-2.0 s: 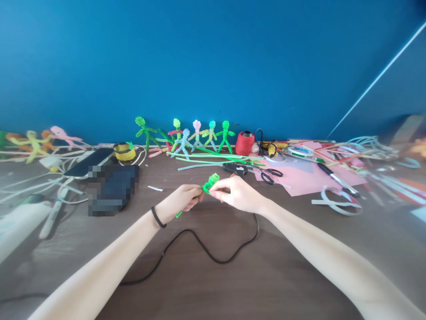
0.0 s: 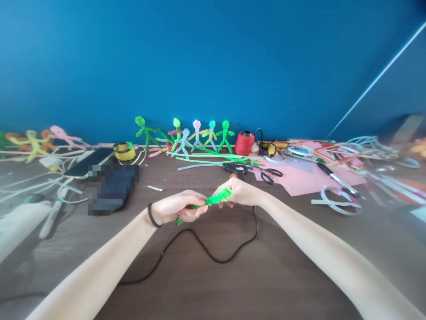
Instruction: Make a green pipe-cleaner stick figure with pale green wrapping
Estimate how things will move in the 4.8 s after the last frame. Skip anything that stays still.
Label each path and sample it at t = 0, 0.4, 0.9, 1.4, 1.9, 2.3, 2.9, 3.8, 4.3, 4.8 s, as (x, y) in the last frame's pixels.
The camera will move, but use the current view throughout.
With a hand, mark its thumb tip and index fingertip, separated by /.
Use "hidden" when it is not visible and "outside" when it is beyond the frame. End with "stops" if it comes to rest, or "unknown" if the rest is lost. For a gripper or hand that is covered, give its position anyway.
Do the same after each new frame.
green pipe-cleaner figure with pale green head: (208, 202) (208, 210) (203, 193) (200, 184) (210, 213) (209, 214) (198, 182) (211, 217) (208, 207) (202, 188)
left hand: (205, 206)/(197, 212) (210, 210)/(202, 221) (204, 193)/(199, 203) (199, 185)/(196, 195) (208, 214)/(197, 223) (209, 214)/(200, 224) (198, 183)/(197, 194) (209, 219)/(200, 228) (209, 206)/(203, 218) (203, 189)/(201, 200)
right hand: (216, 201)/(215, 206) (212, 198)/(212, 200) (211, 193)/(209, 195) (214, 192)/(210, 198) (217, 206)/(223, 207) (211, 200)/(216, 202) (215, 188)/(209, 191) (217, 206)/(218, 203) (218, 194)/(219, 197) (215, 190)/(216, 194)

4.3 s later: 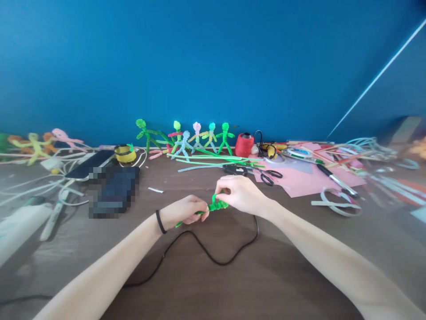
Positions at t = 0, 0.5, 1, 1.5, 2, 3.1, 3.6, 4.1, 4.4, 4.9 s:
green pipe-cleaner figure with pale green head: (208, 209) (202, 190) (200, 184) (209, 212) (210, 214) (203, 193) (203, 193) (203, 194) (203, 196) (210, 198)
left hand: (210, 208)/(204, 220) (203, 191)/(201, 201) (199, 187)/(199, 198) (205, 215)/(197, 226) (210, 216)/(203, 227) (201, 194)/(199, 203) (201, 194)/(198, 203) (202, 194)/(200, 204) (204, 195)/(201, 206) (213, 200)/(214, 209)
right hand: (219, 196)/(220, 199) (216, 192)/(217, 196) (214, 187)/(216, 189) (220, 206)/(218, 205) (220, 201)/(219, 208) (217, 193)/(212, 190) (215, 190)/(208, 187) (216, 191)/(205, 191) (215, 191)/(210, 192) (214, 195)/(213, 197)

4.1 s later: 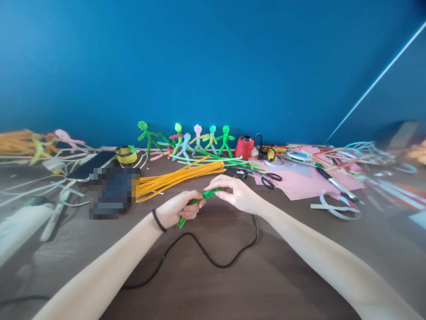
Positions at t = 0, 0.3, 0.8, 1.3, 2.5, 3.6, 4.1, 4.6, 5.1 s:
green pipe-cleaner figure with pale green head: (203, 196) (203, 198) (210, 200) (213, 206) (209, 201) (201, 206) (203, 206) (201, 198) (203, 201)
left hand: (202, 196)/(200, 206) (204, 197)/(201, 208) (213, 202)/(214, 211) (215, 211)/(215, 219) (210, 200)/(211, 210) (208, 198)/(208, 209) (208, 202)/(209, 208) (202, 199)/(202, 206) (203, 204)/(204, 212)
right hand: (216, 193)/(205, 193) (215, 193)/(210, 194) (214, 197)/(213, 199) (212, 202)/(213, 206) (214, 203)/(210, 199) (214, 202)/(213, 203) (215, 197)/(212, 199) (211, 188)/(202, 165) (180, 178)/(172, 176)

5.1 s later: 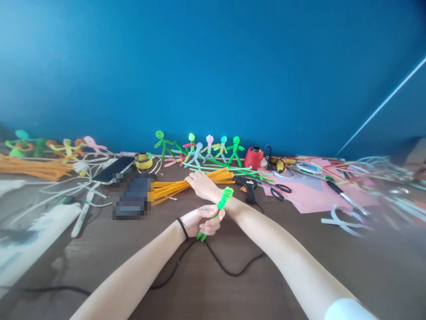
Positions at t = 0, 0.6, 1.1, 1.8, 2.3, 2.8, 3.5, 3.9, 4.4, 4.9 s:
green pipe-cleaner figure with pale green head: (218, 209) (218, 210) (218, 210) (211, 200) (216, 202) (219, 201) (220, 198) (214, 196) stops
bundle of orange pipe cleaners: (193, 182) (200, 151) (225, 168) (226, 168) (226, 168) (226, 168) (226, 168) (226, 168) (224, 159) (218, 147)
left hand: (218, 212)/(220, 220) (219, 212)/(221, 219) (219, 211)/(221, 218) (217, 196)/(215, 201) (221, 199)/(221, 206) (227, 206)/(225, 213) (227, 203)/(226, 207) (220, 200)/(220, 203) stops
right hand: (193, 184)/(186, 182) (204, 149)/(194, 145) (223, 170)/(217, 163) (215, 195)/(206, 193) (217, 194)/(207, 197) (220, 192)/(210, 195) (221, 188)/(209, 191) (240, 160)/(236, 155) (228, 164)/(224, 161) (220, 153)/(216, 150)

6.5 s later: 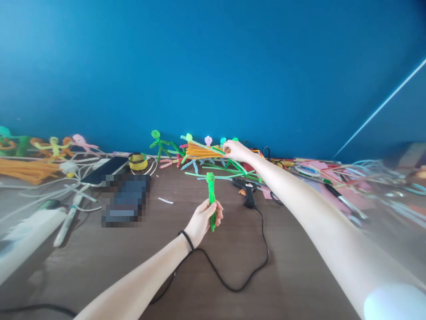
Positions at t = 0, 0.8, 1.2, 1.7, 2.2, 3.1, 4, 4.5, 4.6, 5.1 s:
green pipe-cleaner figure with pale green head: (212, 201) (213, 201) (213, 201) (196, 194) (200, 195) (189, 192) stops
bundle of orange pipe cleaners: (220, 154) (221, 164) stops
green pipe cleaner: (234, 161) (233, 164) (231, 153) (234, 167) (238, 184) (222, 174) (223, 175) (222, 175) (222, 175) (223, 167)
pale green pipe cleaner: (208, 148) (214, 145) (212, 150) (208, 180) stops
black-handled scissors: hidden hidden hidden hidden hidden (281, 194) (290, 192) (277, 183) (278, 182) (270, 191)
left hand: (219, 205)/(219, 209) (219, 205)/(219, 209) (219, 205)/(220, 210) (209, 197)/(204, 196) (212, 196)/(211, 196) (201, 193)/(201, 187) (202, 193)/(202, 188) (201, 193)/(202, 188) (201, 193)/(202, 188) (203, 193)/(204, 184)
right hand: (223, 157)/(224, 154) (220, 157)/(221, 154) (222, 142)/(222, 147) (249, 152)/(240, 159) (239, 185)/(234, 185) (288, 201)/(283, 193) (293, 190)/(282, 197) (283, 176)/(272, 193) (284, 175)/(271, 191) (280, 181)/(263, 196)

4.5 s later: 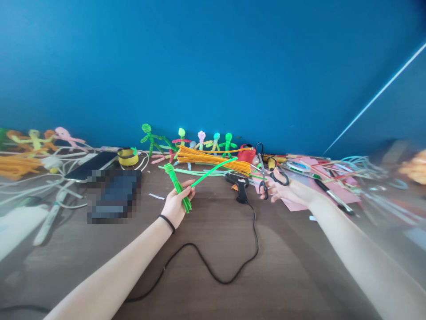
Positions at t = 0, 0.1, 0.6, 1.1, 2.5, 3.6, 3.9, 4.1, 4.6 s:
green pipe-cleaner figure with pale green head: (178, 188) (178, 188) (181, 187) (194, 192) (194, 189) (162, 182) (169, 181) (176, 181) (183, 183)
green pipe cleaner: (213, 170) (213, 170) (214, 162) (240, 203) (231, 224) (194, 165) (204, 158) (213, 170) (223, 180)
black-handled scissors: (268, 178) (268, 177) (261, 185) (229, 191) (224, 198) (236, 191) (234, 193) (232, 189) (230, 194)
left hand: (192, 188)/(192, 183) (191, 188)/(193, 183) (194, 188)/(194, 179) (207, 194)/(207, 189) (208, 194)/(202, 194) (174, 180)/(171, 177) (181, 181)/(180, 175) (189, 182)/(188, 179) (198, 187)/(195, 183)
right hand: (273, 170)/(262, 187) (273, 169)/(262, 185) (269, 174)/(253, 190) (236, 180)/(213, 186) (243, 184)/(214, 206) (254, 187)/(234, 199) (242, 189)/(229, 201) (230, 195)/(227, 197) (223, 200)/(225, 201)

